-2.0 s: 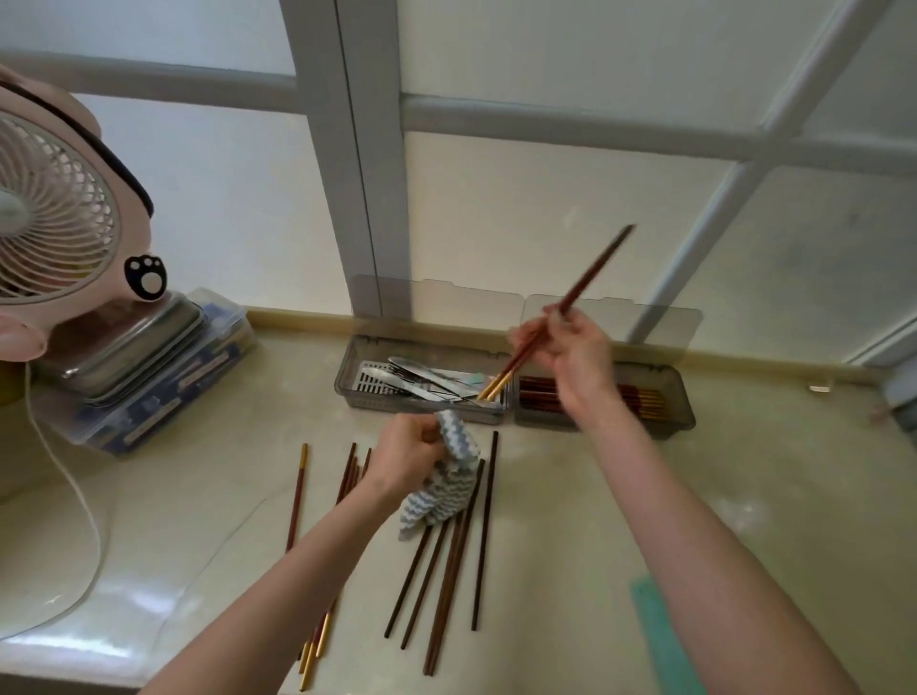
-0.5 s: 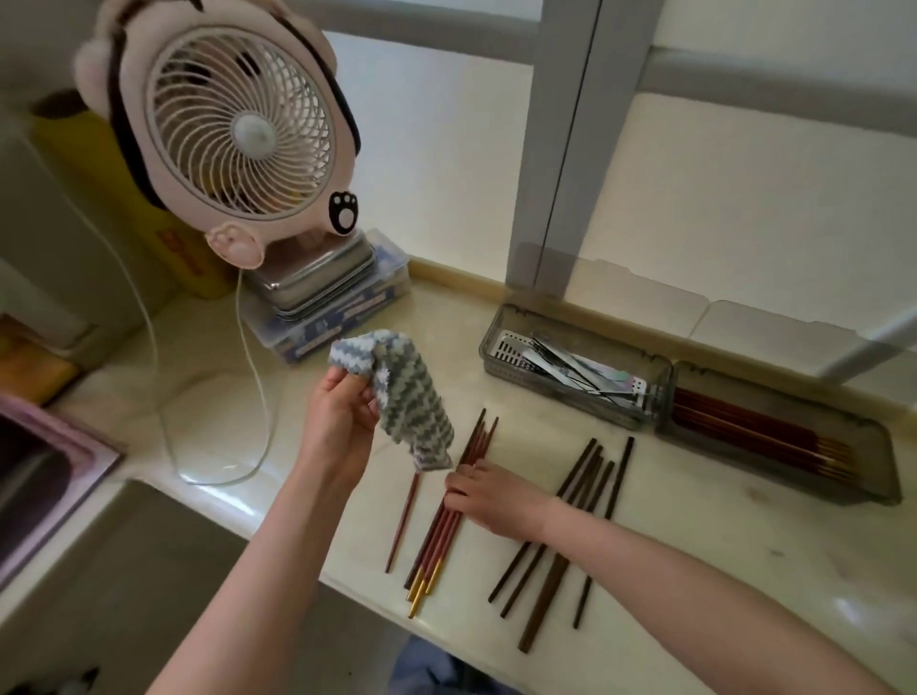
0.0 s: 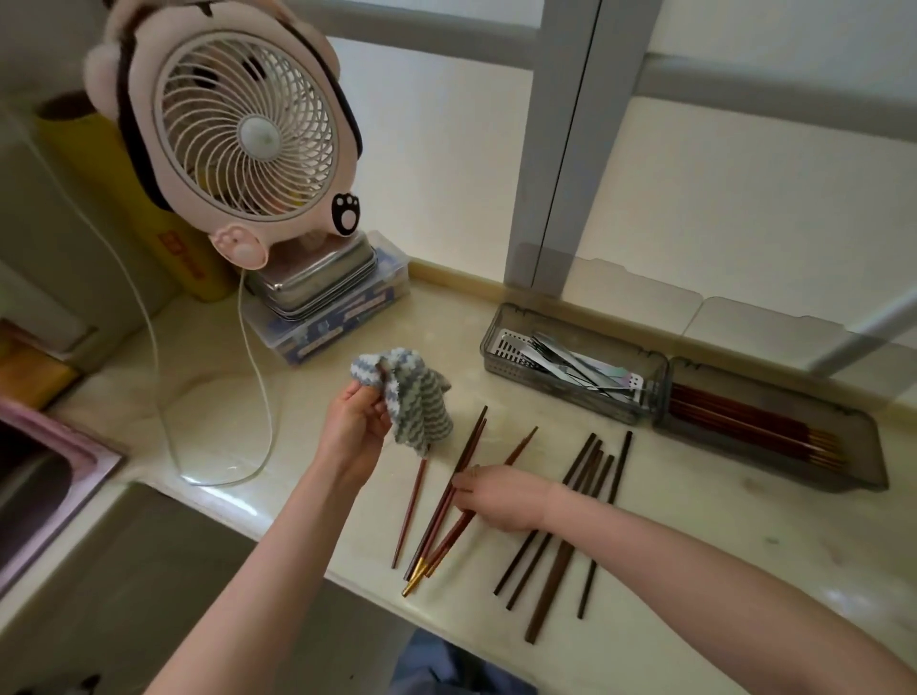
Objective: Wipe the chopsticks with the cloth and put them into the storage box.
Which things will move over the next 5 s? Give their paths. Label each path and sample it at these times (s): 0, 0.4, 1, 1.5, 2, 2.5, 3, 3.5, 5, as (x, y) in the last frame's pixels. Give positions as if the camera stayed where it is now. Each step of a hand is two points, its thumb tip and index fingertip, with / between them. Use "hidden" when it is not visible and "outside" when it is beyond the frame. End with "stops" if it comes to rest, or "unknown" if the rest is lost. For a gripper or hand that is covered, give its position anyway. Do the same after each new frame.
grey and white striped cloth: (410, 396) (443, 399) (496, 398) (491, 401) (505, 420) (516, 474) (535, 482) (568, 481) (404, 358)
pair of red gold-tipped chopsticks: (468, 513) (495, 424) (489, 464) (493, 489) (497, 441) (501, 480) (520, 466) (680, 420) hidden
left hand: (382, 376)/(394, 370) (422, 378)/(441, 372) (480, 393)/(495, 388) (467, 376)/(474, 376) (490, 418)/(504, 413) (506, 456)/(511, 451) (550, 439)/(555, 461) (600, 430)/(602, 457) (369, 339)/(386, 330)
right hand: (482, 499)/(472, 501) (480, 440)/(481, 435) (466, 488)/(482, 496) (469, 506)/(484, 514) (485, 460)/(493, 487) (556, 366)/(551, 358) (601, 388)/(598, 386) (788, 404)/(782, 401) (462, 515)/(429, 508)

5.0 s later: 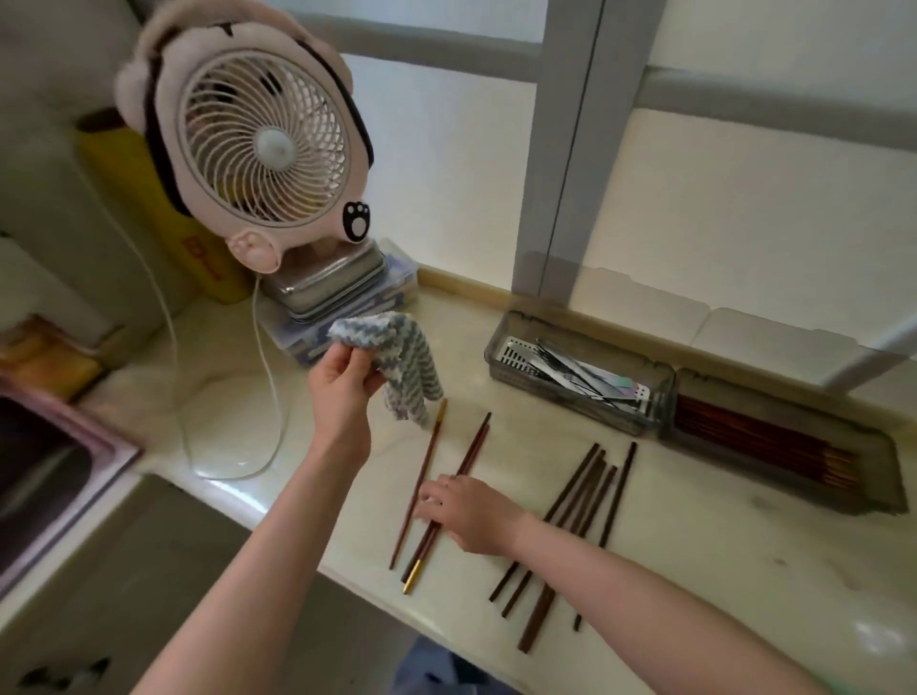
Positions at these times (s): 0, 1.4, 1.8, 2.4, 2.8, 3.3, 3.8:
grey and white striped cloth: (400, 361) (320, 383) (342, 410) (458, 377) (566, 379) (590, 382) (565, 380)
pair of red gold-tipped chopsticks: (434, 493) (410, 473) (389, 487) (454, 426) (562, 445) (588, 463) (573, 472)
single brown chopstick: (443, 502) (447, 497) (465, 513) stops
left hand: (367, 342)/(383, 333) (287, 367)/(299, 356) (304, 388)/(321, 379) (461, 363)/(477, 358) (545, 377)/(561, 372) (578, 377)/(592, 374) (549, 355)/(560, 356)
right hand: (459, 520)/(426, 511) (429, 441)/(444, 439) (409, 455)/(413, 460) (467, 389)/(454, 372) (537, 412)/(533, 436) (561, 414)/(559, 443) (539, 437)/(541, 453)

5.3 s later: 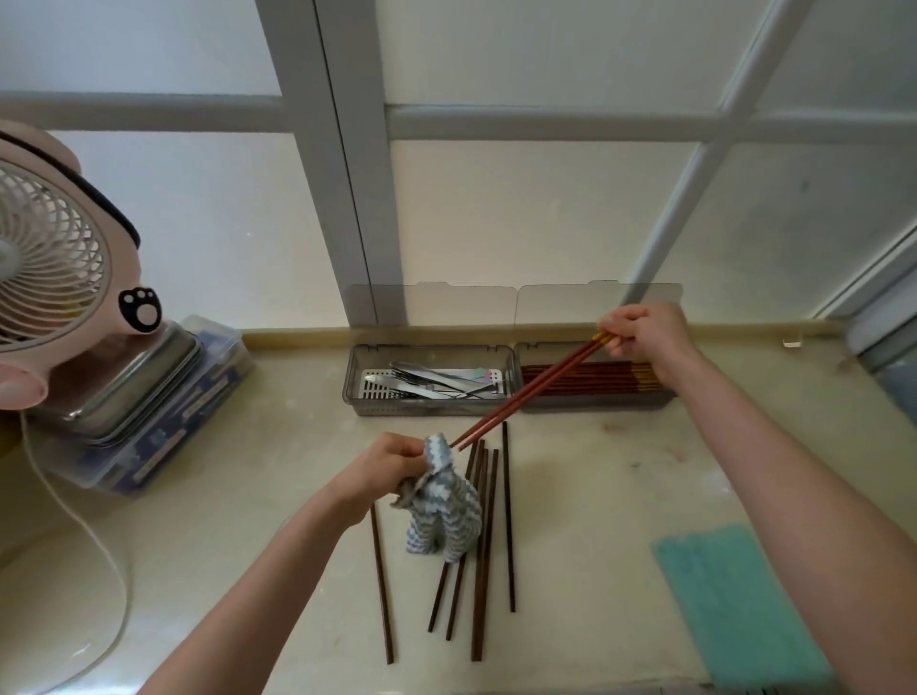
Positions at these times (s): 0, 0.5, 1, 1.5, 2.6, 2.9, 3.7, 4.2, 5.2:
grey and white striped cloth: (441, 504) (496, 483) (474, 501) (495, 445) (407, 404) (412, 430) (413, 414) (370, 420) (417, 422)
pair of red gold-tipped chopsticks: (533, 388) (462, 512) (538, 405) (614, 367) hidden hidden hidden hidden hidden
pair of brown wooden chopsticks: (483, 552) (483, 552) (483, 552) (483, 552) (483, 552) (484, 553) (437, 470) (409, 456) (405, 432)
left hand: (428, 463)/(434, 479) (492, 440)/(505, 448) (465, 455)/(469, 472) (472, 407)/(490, 412) (377, 390)/(396, 378) (371, 408)/(391, 401) (383, 409)/(404, 404) (351, 400)/(359, 400) (374, 393)/(399, 399)
right hand: (606, 325)/(602, 326) (489, 405)/(494, 403) (598, 359)/(601, 361) (696, 358)/(706, 358) (509, 501)/(483, 506) (502, 526)/(484, 530) (418, 479)/(429, 487) (439, 492)/(428, 512) (433, 472)/(425, 492)

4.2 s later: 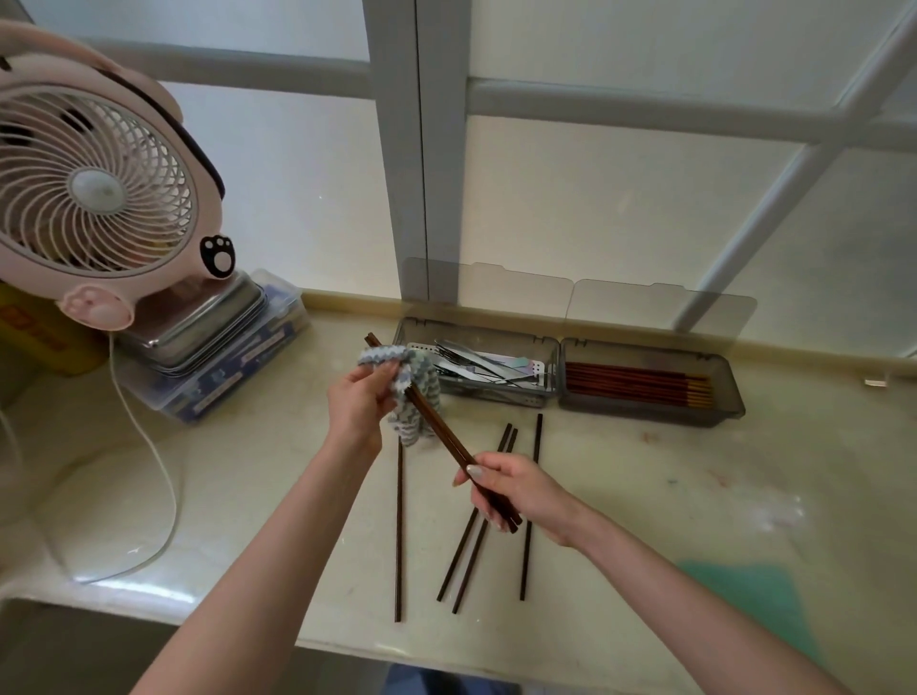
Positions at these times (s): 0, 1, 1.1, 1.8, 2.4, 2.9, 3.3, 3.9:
grey and white striped cloth: (410, 388) (455, 398) (458, 396) (441, 395) (461, 422) (478, 460) (481, 462) (492, 484)
pair of brown wooden chopsticks: (443, 430) (443, 405) (441, 400) (416, 372) (406, 330) (435, 329) (458, 329) (489, 338)
left hand: (395, 367)/(402, 368) (417, 363)/(440, 373) (424, 369)/(443, 377) (416, 369)/(433, 375) (439, 395)/(456, 398) (454, 428)/(462, 419) (465, 448)/(476, 434) (486, 445)/(490, 444)
right hand: (467, 469)/(454, 487) (463, 448)/(453, 466) (462, 439)/(449, 458) (459, 441)/(446, 457) (470, 406)/(476, 426) (479, 435)/(479, 437) (479, 394)/(478, 384) (480, 375)/(471, 386)

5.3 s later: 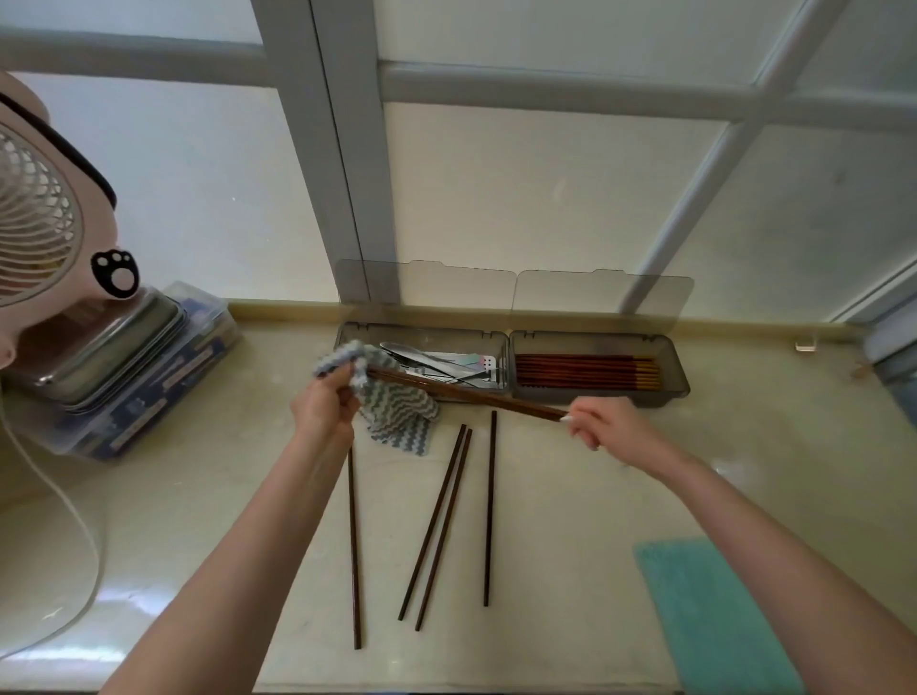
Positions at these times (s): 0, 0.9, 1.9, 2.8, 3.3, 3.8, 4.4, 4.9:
grey and white striped cloth: (390, 400) (397, 408) (344, 434) (399, 389) (365, 395) (356, 377) (414, 403) (396, 404)
pair of brown wooden chopsticks: (466, 394) (590, 387) hidden hidden hidden hidden hidden hidden
pair of dark brown chopsticks: (438, 526) (438, 526) (440, 525) (406, 456) (406, 433) (402, 435) (398, 407) (375, 380)
left hand: (350, 368)/(345, 362) (366, 389)/(375, 379) (305, 395)/(320, 388) (361, 383)/(373, 374) (360, 363)/(361, 362) (331, 337)/(330, 336) (391, 390)/(400, 387) (378, 385)/(383, 381)
right hand: (568, 415)/(577, 439) (666, 382)/(665, 388) (476, 507)/(447, 497) (407, 491)/(388, 488) (433, 471)/(428, 495) (439, 478)/(431, 500) (425, 443)/(416, 466) (424, 469)/(412, 484)

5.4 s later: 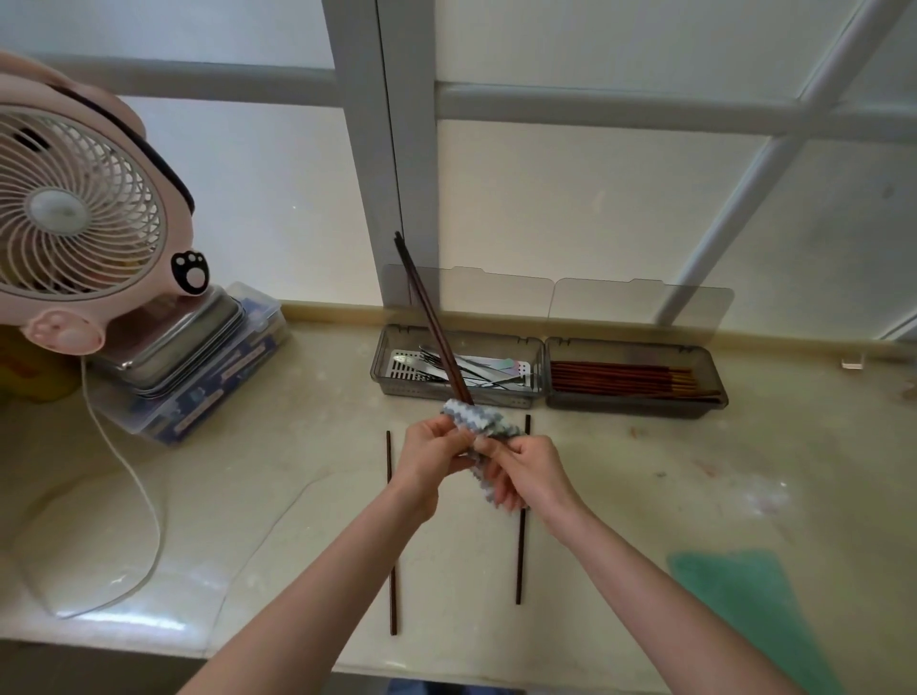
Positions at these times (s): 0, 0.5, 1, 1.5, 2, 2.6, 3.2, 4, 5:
grey and white striped cloth: (484, 441) (492, 462) (463, 436) (461, 433) (466, 441) (455, 425) (433, 409) (471, 439) (324, 439)
pair of dark brown chopsticks: (438, 344) (476, 359) (418, 356) (408, 356) (409, 368) (436, 405) (651, 393) (628, 387) hidden
single black-brown chopstick: (523, 510) (523, 510) (523, 510) (523, 510) (523, 510) (523, 510) (523, 510) (523, 510) (542, 514)
left hand: (473, 436)/(485, 429) (498, 448)/(492, 449) (465, 428)/(464, 430) (465, 437)/(469, 432) (464, 442)/(466, 436) (434, 408)/(433, 401) (416, 393)/(422, 386) (442, 418)/(451, 410) (270, 415)/(294, 398)
right hand: (471, 437)/(485, 478) (494, 402)/(483, 416) (473, 433)/(464, 455) (480, 435)/(460, 463) (476, 444)/(468, 465) (492, 449)/(503, 476) (756, 416)/(758, 431) (711, 386)/(703, 378) (491, 478)/(481, 477)

